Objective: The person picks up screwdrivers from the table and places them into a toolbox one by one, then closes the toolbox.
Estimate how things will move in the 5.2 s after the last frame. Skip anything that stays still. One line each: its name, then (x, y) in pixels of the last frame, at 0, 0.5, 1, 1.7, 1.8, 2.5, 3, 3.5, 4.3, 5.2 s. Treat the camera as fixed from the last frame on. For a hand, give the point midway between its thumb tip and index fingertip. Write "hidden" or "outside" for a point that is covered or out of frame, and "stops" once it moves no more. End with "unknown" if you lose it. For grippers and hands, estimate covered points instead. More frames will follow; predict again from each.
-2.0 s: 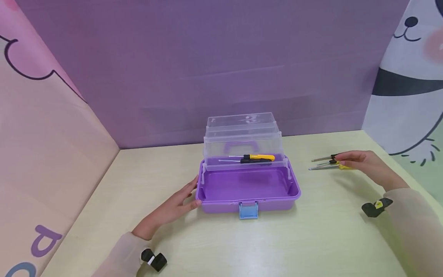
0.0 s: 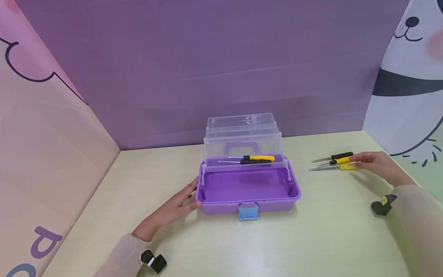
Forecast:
long all-yellow-handled screwdriver: (337, 168) (336, 168) (337, 168) (336, 168) (337, 168) (336, 169) (335, 169) (334, 170) (333, 166) (328, 156)
right hand: (341, 161) (339, 164) (339, 164) (337, 167) (337, 168) (338, 170) (337, 170) (336, 171) (336, 167) (332, 157)

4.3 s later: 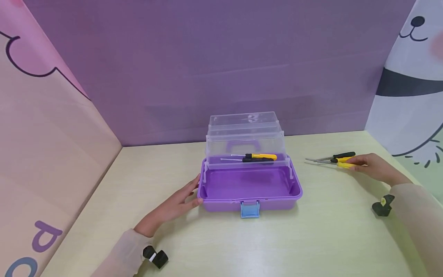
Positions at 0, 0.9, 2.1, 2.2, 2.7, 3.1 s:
long all-yellow-handled screwdriver: (335, 164) (331, 154) (316, 148) (314, 148) (304, 147) (295, 146)
right hand: (338, 166) (334, 156) (321, 151) (319, 150) (310, 149) (301, 148)

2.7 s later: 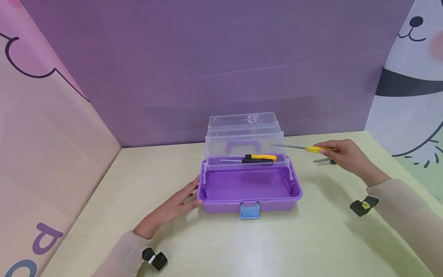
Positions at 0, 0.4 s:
long all-yellow-handled screwdriver: (304, 148) (295, 147)
right hand: (309, 150) (300, 149)

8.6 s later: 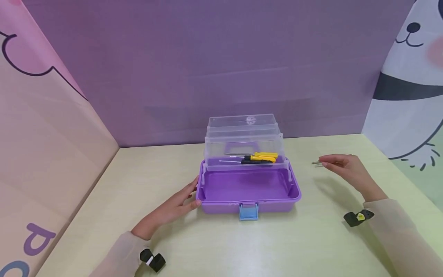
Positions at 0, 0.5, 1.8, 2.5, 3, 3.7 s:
right hand: (312, 161) (320, 161) (326, 157) (331, 156) (333, 157) (334, 158)

